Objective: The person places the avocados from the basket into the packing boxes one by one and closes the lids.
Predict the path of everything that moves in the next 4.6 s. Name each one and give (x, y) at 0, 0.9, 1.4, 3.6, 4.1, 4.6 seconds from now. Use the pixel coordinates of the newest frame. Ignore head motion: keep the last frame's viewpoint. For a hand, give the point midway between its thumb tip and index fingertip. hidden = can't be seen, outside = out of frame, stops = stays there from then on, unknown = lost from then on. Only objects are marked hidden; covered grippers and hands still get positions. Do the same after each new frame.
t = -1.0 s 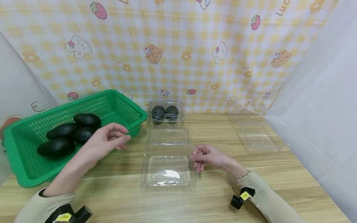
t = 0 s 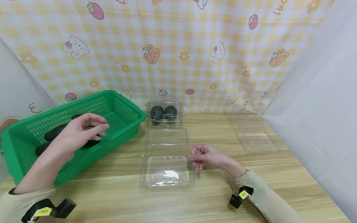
dark avocado: (41, 150) (41, 150) (41, 150) hidden hidden (57, 137)
left hand: (103, 124) (74, 120) (60, 126) unknown

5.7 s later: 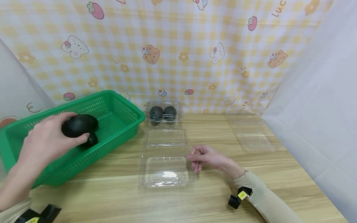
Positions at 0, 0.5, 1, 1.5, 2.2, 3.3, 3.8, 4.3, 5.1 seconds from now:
dark avocado: (75, 127) (92, 124) (107, 125) (124, 130) (142, 136) (163, 153) (168, 158) (172, 162) (179, 163)
left hand: (77, 125) (94, 123) (109, 123) (126, 128) (143, 135) (165, 150) (170, 156) (172, 159) (178, 159)

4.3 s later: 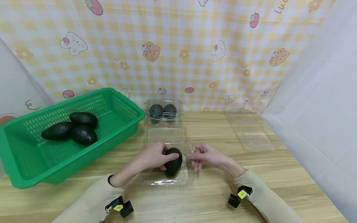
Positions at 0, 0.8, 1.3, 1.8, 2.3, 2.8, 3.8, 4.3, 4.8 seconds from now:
left hand: (172, 158) (178, 158) (177, 158) (173, 155) (168, 149) (158, 137) (128, 123) (115, 116) (100, 110)

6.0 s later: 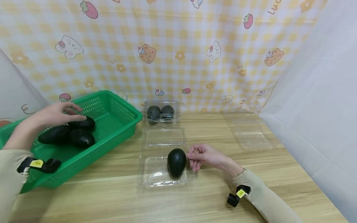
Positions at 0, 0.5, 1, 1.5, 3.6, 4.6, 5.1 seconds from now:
dark avocado: (81, 138) (81, 138) (80, 138) (82, 139) (81, 114) (97, 115) (110, 119)
left hand: (79, 114) (78, 121) (78, 131) (80, 137) (83, 114) (99, 111) (110, 115)

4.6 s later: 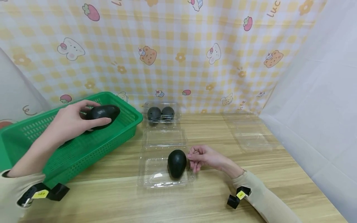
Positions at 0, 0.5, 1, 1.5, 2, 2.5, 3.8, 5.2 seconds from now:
dark avocado: (103, 115) (112, 119) (121, 123) (130, 130) (138, 135) (142, 139) (158, 155) (159, 161)
left hand: (101, 112) (111, 116) (119, 120) (129, 127) (137, 132) (141, 136) (158, 157) (158, 164)

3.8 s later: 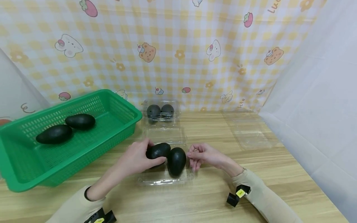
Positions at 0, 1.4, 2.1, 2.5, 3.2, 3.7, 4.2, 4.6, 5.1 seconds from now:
dark avocado: (158, 153) (158, 159) stops
left hand: (157, 155) (157, 162) (157, 162) (157, 157) (145, 144) (139, 143) (141, 146) (141, 147) (141, 150)
right hand: (187, 158) (186, 158) (187, 158) (187, 158) (188, 148) stops

